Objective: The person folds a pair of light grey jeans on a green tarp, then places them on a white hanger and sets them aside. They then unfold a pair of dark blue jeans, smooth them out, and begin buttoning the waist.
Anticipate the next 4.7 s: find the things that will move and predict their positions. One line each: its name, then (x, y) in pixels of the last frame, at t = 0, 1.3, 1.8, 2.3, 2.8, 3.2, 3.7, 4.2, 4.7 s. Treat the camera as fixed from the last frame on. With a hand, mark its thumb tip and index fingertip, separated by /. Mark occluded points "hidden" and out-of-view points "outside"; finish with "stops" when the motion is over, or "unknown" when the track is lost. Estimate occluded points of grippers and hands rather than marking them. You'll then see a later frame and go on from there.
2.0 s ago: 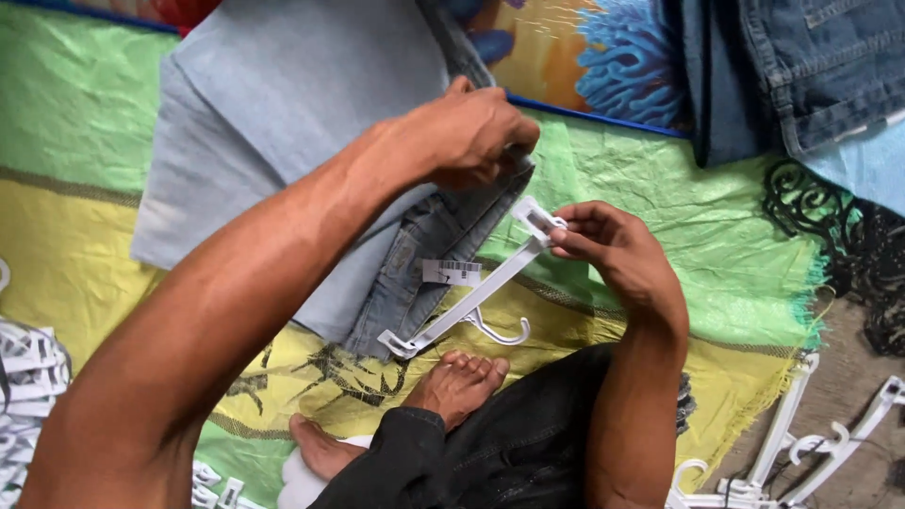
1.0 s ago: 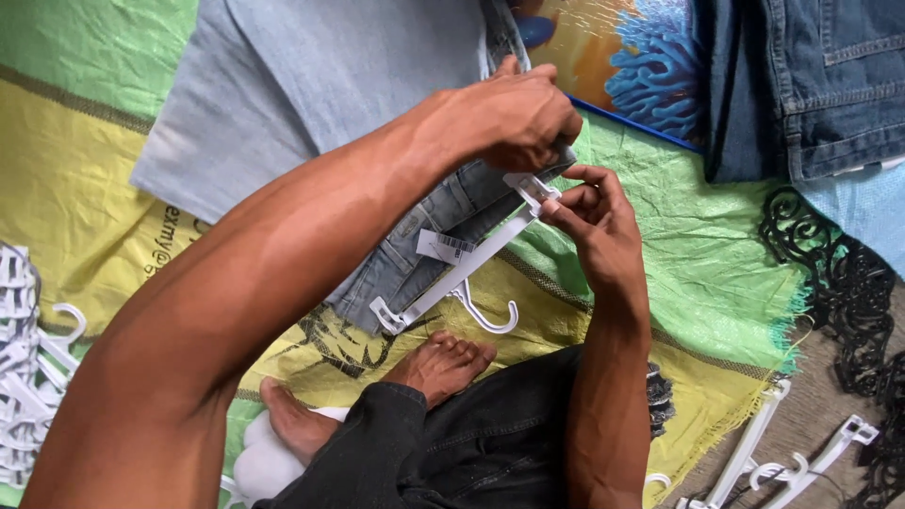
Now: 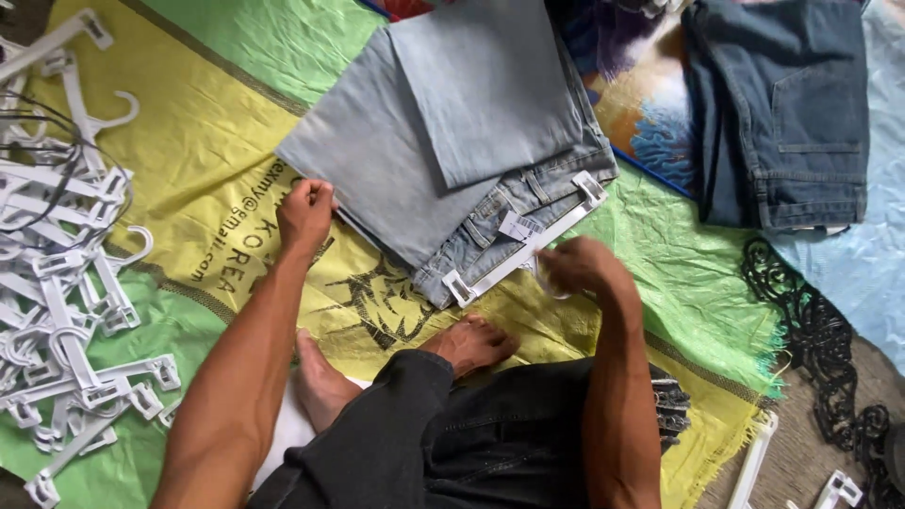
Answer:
light grey jeans: (450, 148) (504, 161) (512, 161) (507, 161) stops
white clip hanger: (529, 250) (636, 200) (637, 213) (639, 199) stops
left hand: (336, 188)/(336, 196) (336, 199)/(330, 209) (341, 202)/(341, 223) (342, 204)/(343, 225) (346, 204)/(344, 224) (348, 215)/(346, 226) (348, 216)/(347, 231) stops
right hand: (540, 260)/(545, 267) (600, 241)/(608, 237) (611, 251)/(635, 252) (603, 233)/(606, 239) (598, 230)/(598, 234) (597, 231)/(593, 235) (592, 234)/(590, 244) stops

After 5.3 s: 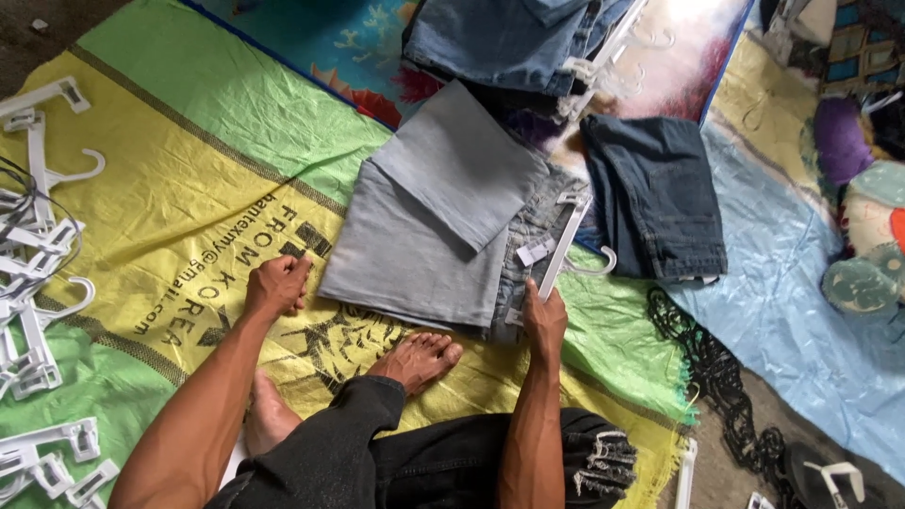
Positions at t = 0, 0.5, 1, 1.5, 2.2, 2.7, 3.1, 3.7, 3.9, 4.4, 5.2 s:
light grey jeans: (450, 223) (450, 227) (458, 234) (451, 220) (436, 192) (469, 110) (501, 34) (519, 58) (511, 62) (487, 62) (487, 62)
white clip hanger: (560, 254) (564, 261) (571, 264) (575, 260) (560, 246) (604, 177) (645, 33) (629, 47) (596, 79) stops
dark blue jeans: (656, 198) (656, 198) (656, 198) (656, 198) (656, 198) (656, 198) (656, 198) (656, 198) (656, 198) (659, 184) (622, 268)
left hand: (309, 265)/(306, 284) (346, 197)/(338, 207) (390, 157)/(382, 157) (373, 138)/(368, 132) (345, 99)/(338, 89) outside unknown
right hand: (524, 280)/(528, 294) (540, 281)/(542, 285) (547, 286)/(552, 284) (551, 287)/(554, 281) (536, 277)/(535, 271) (575, 198)/(580, 192) (624, 35)/(624, 36) (614, 49)/(605, 64) (616, 98)/(616, 100) (644, 239)/(659, 225) (666, 332)/(654, 314)

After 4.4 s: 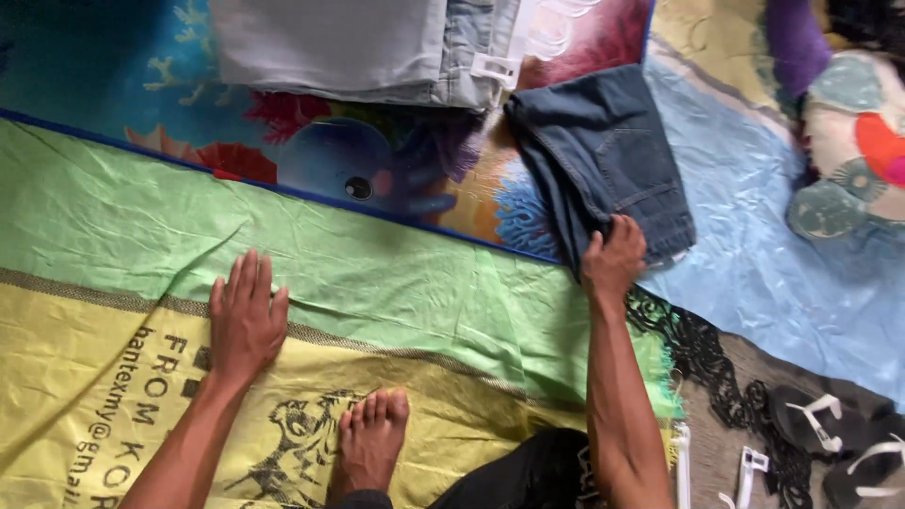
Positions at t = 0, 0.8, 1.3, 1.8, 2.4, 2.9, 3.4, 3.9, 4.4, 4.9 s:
dark blue jeans: (605, 167) (583, 290) (559, 320) (522, 308) (523, 321) (530, 327) (517, 337) (517, 341) (508, 359) (517, 370)
left hand: (285, 287)/(268, 258) (302, 345)/(282, 312) (465, 440)/(477, 400) (405, 396)/(412, 382) (413, 412)/(400, 379) (429, 407)/(428, 398) (396, 374)/(402, 375) (394, 374)/(402, 371) (431, 444)/(421, 410) (415, 408)/(403, 373)
right hand: (600, 232)/(613, 213) (643, 352)/(627, 333) (554, 355)/(516, 338) (475, 383)/(471, 366) (500, 350)/(491, 357) (482, 354)/(485, 373) (471, 384)/(479, 376) (453, 419)/(449, 413) (442, 418)/(434, 376) (437, 438)/(419, 401)

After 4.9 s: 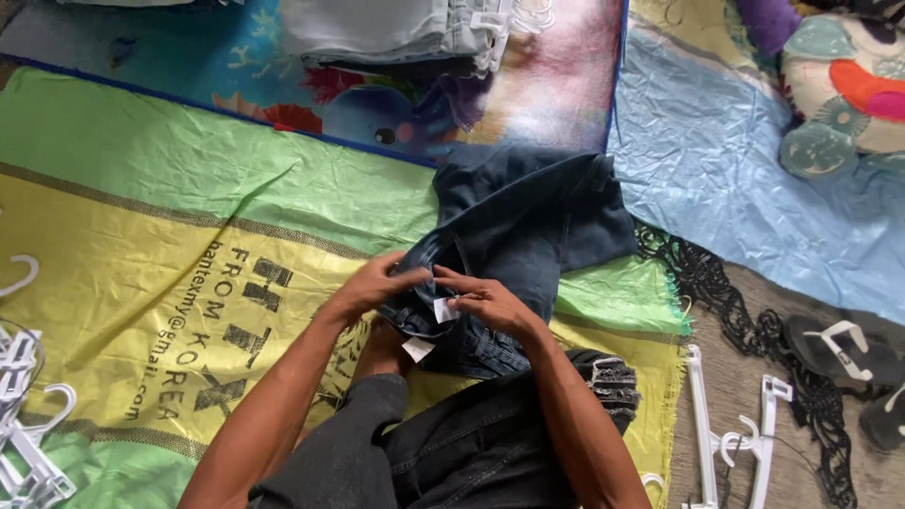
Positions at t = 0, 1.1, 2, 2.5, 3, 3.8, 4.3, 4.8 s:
dark blue jeans: (516, 247) (461, 252) (352, 263) (360, 251) (398, 273) (382, 291) (346, 251) (357, 244)
left hand: (429, 275)/(420, 264) (381, 257)/(387, 231) (279, 317)/(248, 313) (248, 254)/(239, 250) (301, 347)/(295, 353) (133, 360)/(122, 373) outside (308, 313)/(271, 287)
right hand: (448, 305)/(433, 280) (551, 251)/(562, 228) (467, 323)/(520, 297) (488, 267)/(500, 273) (567, 201)/(601, 209) (554, 250)/(589, 233) (535, 249)/(567, 238) (539, 216)/(549, 241)

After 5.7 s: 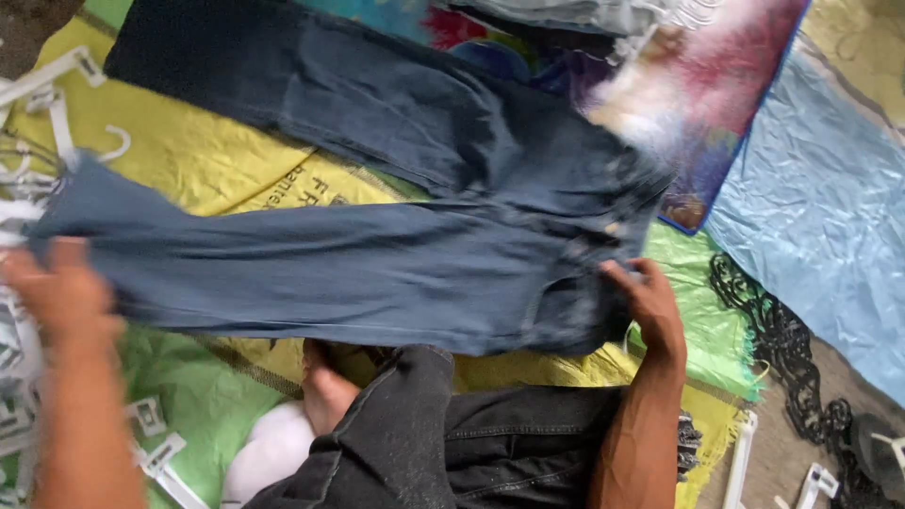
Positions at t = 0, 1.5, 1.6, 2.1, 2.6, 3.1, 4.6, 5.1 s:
dark blue jeans: (417, 198) (378, 192) stops
left hand: (107, 242)/(57, 244) (514, 258)/(512, 254) (499, 267)/(498, 262) (482, 286)/(481, 276) (479, 284)/(481, 276) (503, 266)/(514, 248) (456, 259)/(464, 251) (454, 260)/(462, 251)
right hand: (604, 264)/(614, 268) (515, 298)/(530, 282) (504, 304)/(519, 293) (523, 282)/(537, 287) (537, 266)/(549, 259) (532, 263)/(544, 253) (534, 257)/(541, 253) (504, 282)/(501, 265)

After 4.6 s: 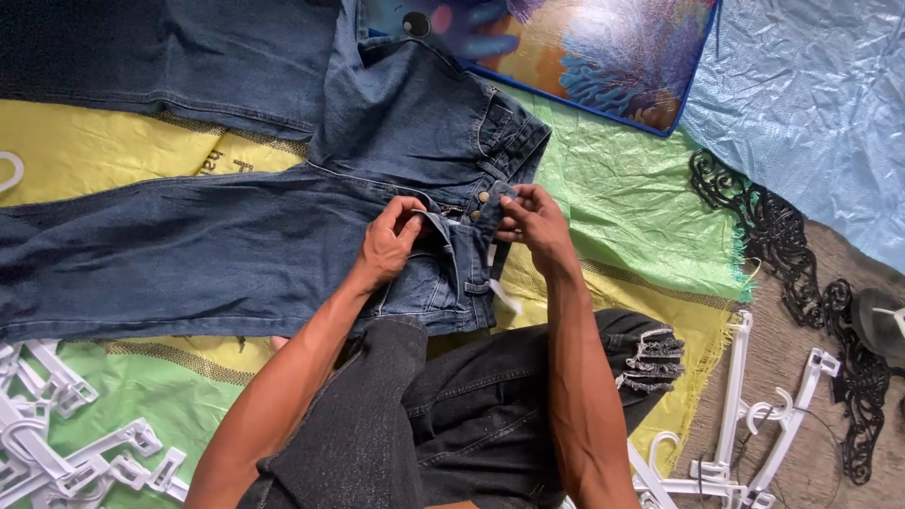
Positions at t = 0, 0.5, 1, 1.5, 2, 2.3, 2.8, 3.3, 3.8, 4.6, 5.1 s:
left hand: (419, 219)/(426, 208) (417, 219)/(424, 209) (418, 218)/(425, 208) (422, 222)/(429, 211) (423, 224)/(428, 216) (423, 225)/(428, 217) (423, 225)/(429, 216) (421, 225)/(426, 217) (464, 198)/(451, 180) (460, 202)/(466, 190) (463, 210)/(473, 197)
right hand: (501, 199)/(510, 192) (473, 234)/(467, 215) (457, 242)/(456, 223) (495, 231)/(500, 240) (486, 206)/(502, 192) (465, 217)/(469, 181) (470, 209)/(474, 177) (484, 222)/(480, 180) (477, 209)/(475, 181) (476, 200)/(476, 199) (477, 200)/(473, 202)

